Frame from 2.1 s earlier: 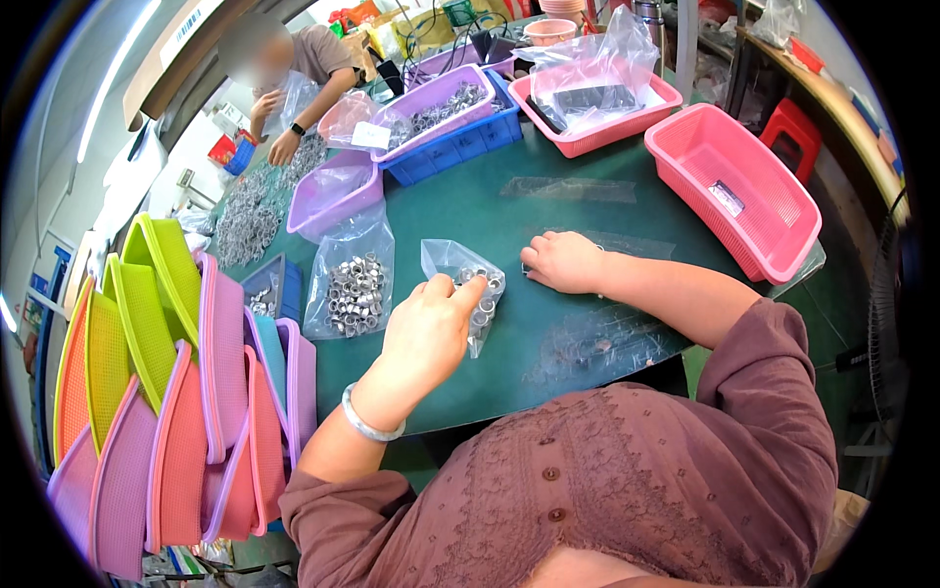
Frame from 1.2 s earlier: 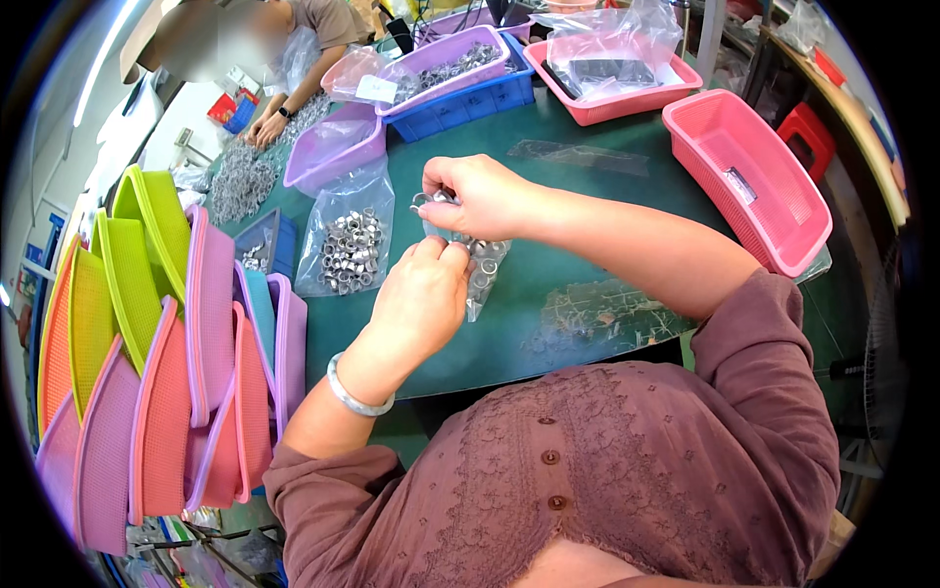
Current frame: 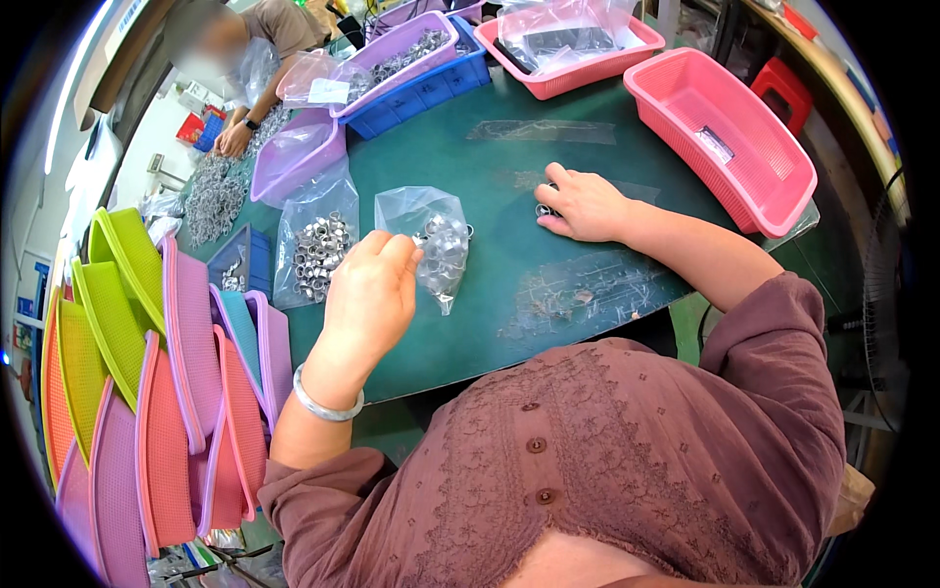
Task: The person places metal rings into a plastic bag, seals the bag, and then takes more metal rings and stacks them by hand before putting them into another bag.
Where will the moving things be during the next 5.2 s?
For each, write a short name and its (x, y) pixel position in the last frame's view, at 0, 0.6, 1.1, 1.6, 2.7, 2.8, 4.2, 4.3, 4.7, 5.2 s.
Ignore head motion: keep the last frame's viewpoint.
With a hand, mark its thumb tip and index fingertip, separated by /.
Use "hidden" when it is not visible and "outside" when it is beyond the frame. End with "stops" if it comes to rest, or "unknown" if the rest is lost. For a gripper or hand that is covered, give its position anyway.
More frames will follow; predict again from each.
clear plastic bag of rings: (430, 243) (435, 242) (438, 240) (448, 254) (436, 243) (436, 243) (438, 243) (442, 242) (442, 240) (444, 259)
small handful of metal rings: (548, 210) (543, 212) (540, 170) (388, 184) hidden hidden hidden hidden hidden hidden
small handful of metal rings: hidden hidden hidden hidden (494, 214) (505, 212) (567, 237) (565, 235) (550, 196) (426, 222)
left hand: (416, 257)/(404, 263) (424, 257)/(418, 257) stops
right hand: (544, 222)/(549, 201) (540, 217)/(543, 199) (535, 170)/(532, 159) (377, 197)/(377, 186) (503, 220)/(494, 209) (514, 217)/(504, 206) (582, 233)/(568, 233) (581, 234)/(568, 233) (559, 209)/(552, 197) (440, 226)/(420, 219)

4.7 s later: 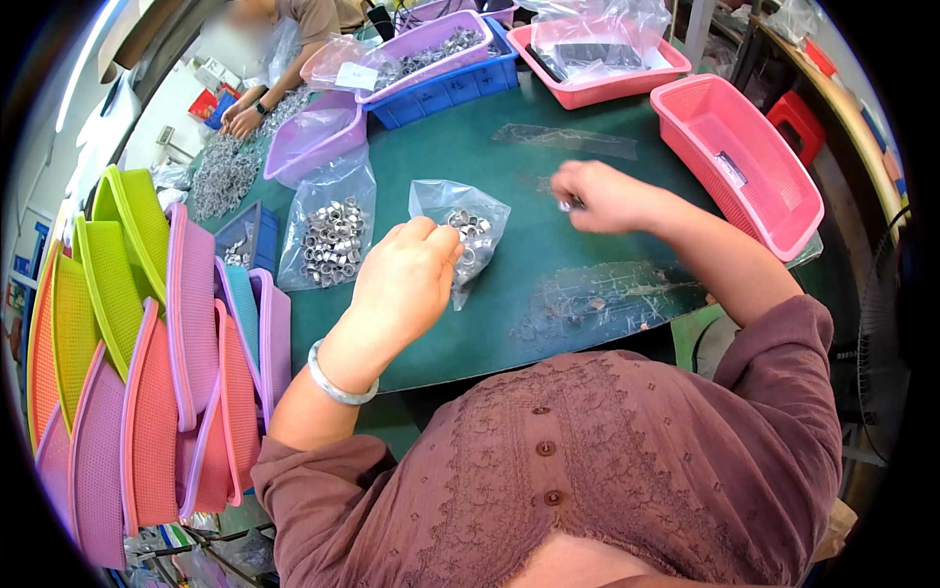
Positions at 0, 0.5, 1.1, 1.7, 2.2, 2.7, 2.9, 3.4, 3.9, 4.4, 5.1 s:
clear plastic bag of rings: (466, 234) (466, 253) (460, 235) (452, 217) (483, 225) (487, 229) (500, 225) (488, 229) (430, 124) (386, 16) (411, 41)
small handful of metal rings: (570, 203) (449, 215) hidden hidden hidden hidden hidden hidden hidden hidden hidden
left hand: (454, 251)/(450, 248) (450, 253)/(445, 247) (447, 252)/(437, 253) (403, 234)/(384, 234) (446, 244)/(410, 197) (493, 269)/(420, 204) (516, 256)/(449, 189) (470, 212)/(484, 207) (381, 105)/(403, 103) (361, 6)/(365, 5) (410, 37)/(387, 40)
right hand: (578, 216)/(571, 204) (463, 220)/(443, 212) (510, 197)/(506, 197) (471, 158)/(477, 153) (498, 173)/(507, 165) (554, 186)/(540, 145) (570, 188)/(565, 153) (552, 204)/(547, 191) (558, 219)/(551, 206) (556, 226)/(550, 212) (556, 227)/(551, 213)

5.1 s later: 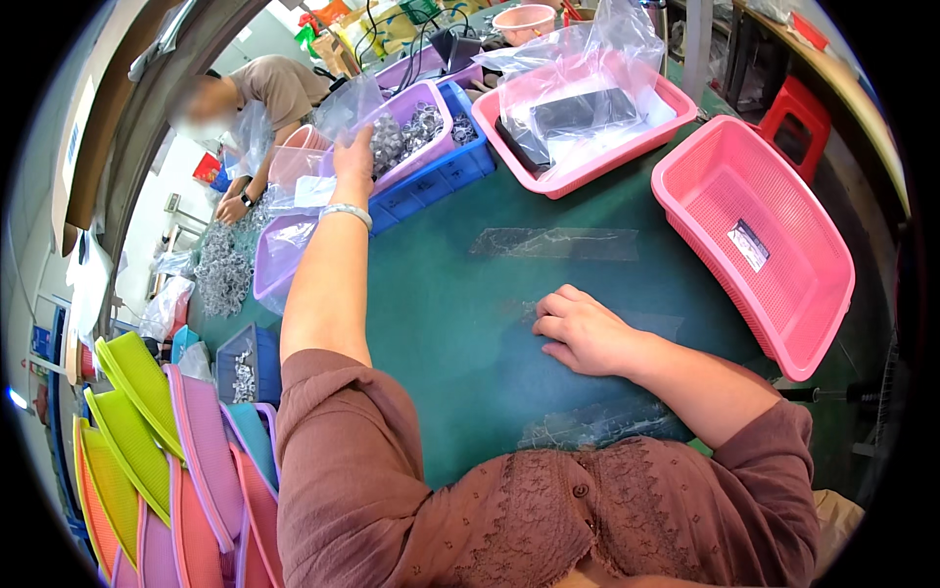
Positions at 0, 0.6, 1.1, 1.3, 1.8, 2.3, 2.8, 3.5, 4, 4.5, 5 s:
pile of silver metal rings: (326, 371) (326, 371) (326, 371) (326, 371) (333, 366) (328, 375) (355, 370) (465, 363) (460, 371) (464, 374) (472, 373)
left hand: (369, 125)/(349, 126) (315, 155)/(295, 157) (282, 325)/(275, 319) (305, 349)/(287, 338) (321, 356)/(302, 344) (330, 349)/(304, 338) (332, 348)/(320, 332) (476, 352)/(440, 300) (492, 414)/(453, 360) (511, 439)/(489, 382) (507, 441)/(499, 396)
right hand: (550, 351)/(543, 335) (550, 349)/(543, 333) (557, 338)/(548, 324) (559, 335)/(549, 321) (555, 327)/(548, 316) (355, 354)/(342, 335) (324, 346)/(327, 333) (482, 343)/(455, 308) (532, 377)/(507, 351) (530, 392)/(502, 361) (575, 388)/(557, 363)

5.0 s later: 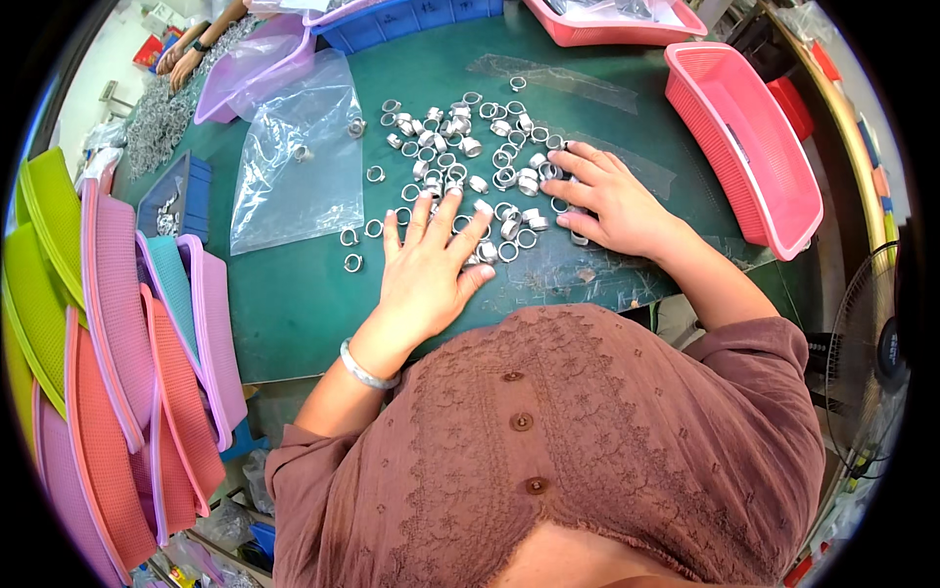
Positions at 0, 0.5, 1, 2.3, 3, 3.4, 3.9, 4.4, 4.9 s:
silver metal ring: hidden hidden (531, 245) (531, 245) (532, 252) (527, 253) (519, 249) (476, 233) (469, 240)
left hand: (486, 272)/(484, 214) (492, 267)/(482, 202) (479, 271)/(482, 211) (493, 280)/(500, 244) (519, 279)/(526, 246) (522, 270)/(529, 247) (520, 259)/(522, 244) (501, 245)/(488, 246) (519, 246)/(512, 209)
right hand: (567, 219)/(551, 188) (528, 187)/(508, 153) (591, 207)/(565, 181) (554, 266)/(553, 234) (554, 264)/(547, 250) (548, 268)/(537, 251) (545, 265)/(538, 228) (552, 224)/(544, 212) (538, 223)/(536, 219)

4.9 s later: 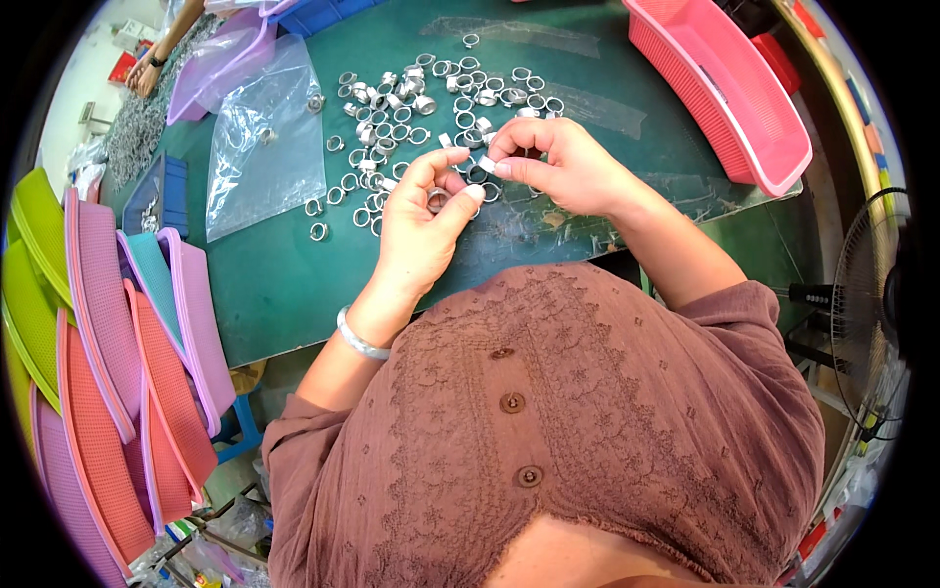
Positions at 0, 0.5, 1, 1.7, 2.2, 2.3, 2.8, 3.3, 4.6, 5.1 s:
silver metal ring: (486, 163) (448, 183) (457, 215) hidden hidden hidden hidden hidden hidden hidden
silver metal ring: hidden (538, 184) (528, 181) (479, 211) hidden hidden hidden hidden hidden hidden
silver metal ring: (582, 145) (582, 145) (582, 145) (583, 143) (543, 167) (518, 187) (490, 188) hidden hidden hidden
silver metal ring: hidden hidden hidden (535, 147) (535, 147) (535, 147) (535, 147) (532, 151) (474, 189) hidden
silver metal ring: hidden hidden hidden (514, 134) (514, 134) (514, 134) (514, 134) (514, 134) (514, 134) (509, 157)
bunch of silver metal rings: hidden hidden hidden (479, 222) (473, 211) (492, 213) (464, 210) (478, 220) (468, 224) (464, 194)
left hand: (479, 194)/(468, 158) (451, 181)/(460, 169) (452, 219)/(466, 198) (466, 185)/(491, 198) (517, 199)/(514, 156) (530, 204)/(529, 160) (504, 195)/(505, 177) (485, 181)/(501, 176) (473, 185)/(487, 174) (497, 177)/(494, 158)
right hand: (496, 169)/(495, 165) (540, 169)/(533, 152) (530, 198)/(524, 168) (573, 156)/(569, 126) (543, 171)/(537, 169) (523, 179)/(514, 190) (553, 152)/(540, 131) (537, 161)/(537, 144) (527, 146)/(518, 121) (510, 155)/(512, 167)

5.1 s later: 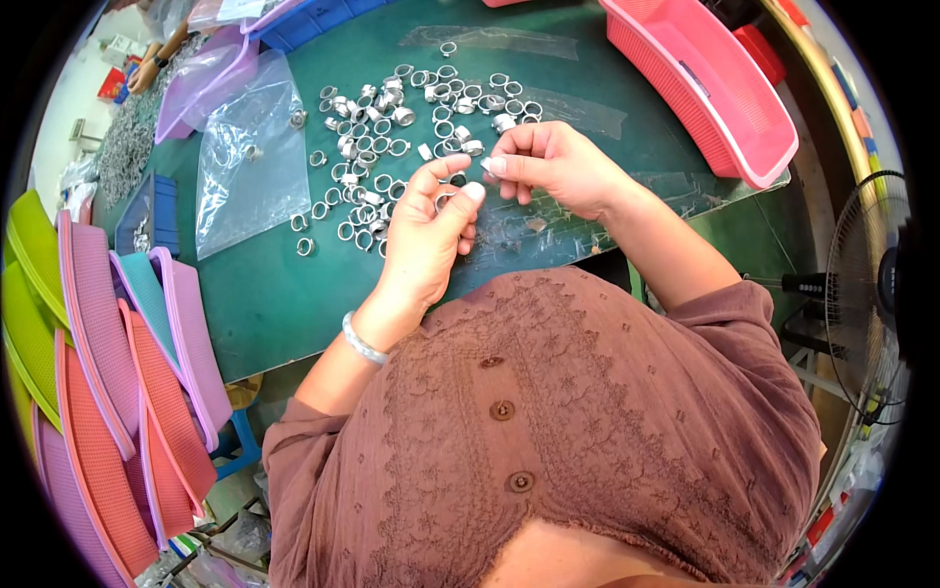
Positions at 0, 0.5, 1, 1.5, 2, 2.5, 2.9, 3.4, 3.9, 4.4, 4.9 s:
silver metal ring: (488, 165) (466, 199) (444, 198) (445, 195) hidden hidden hidden hidden hidden hidden hidden
silver metal ring: (472, 147) (472, 145) (476, 155) (460, 153) (451, 185) hidden hidden hidden hidden hidden hidden
silver metal ring: hidden hidden hidden hidden hidden (458, 138) (444, 179) hidden hidden hidden hidden
silver metal ring: hidden hidden hidden hidden hidden hidden hidden (453, 148) (438, 187) (407, 207) hidden
bunch of silver metal rings: (445, 204) (440, 212) (436, 233) (437, 230) (441, 239) (426, 233) (443, 242) (425, 241) (437, 239) (416, 243) (428, 244)
left hand: (476, 186)/(473, 166) (467, 194)/(474, 187) (427, 183)/(452, 183) (430, 180)/(449, 171) (444, 185)/(453, 177) (406, 187)/(430, 187) (431, 189)/(452, 182) (408, 201)/(431, 181) (421, 186)/(444, 185) (387, 202)/(425, 201) (397, 194)/(440, 199)
right hand: (489, 163)/(492, 175) (482, 150)/(477, 131) (477, 156)/(482, 159) (484, 145)/(465, 157) (462, 185)/(460, 188) (471, 138)/(470, 132) (453, 196)/(458, 194) (462, 156)/(460, 152) (450, 193)/(440, 193) (470, 178)/(470, 160) (459, 192)/(443, 174)

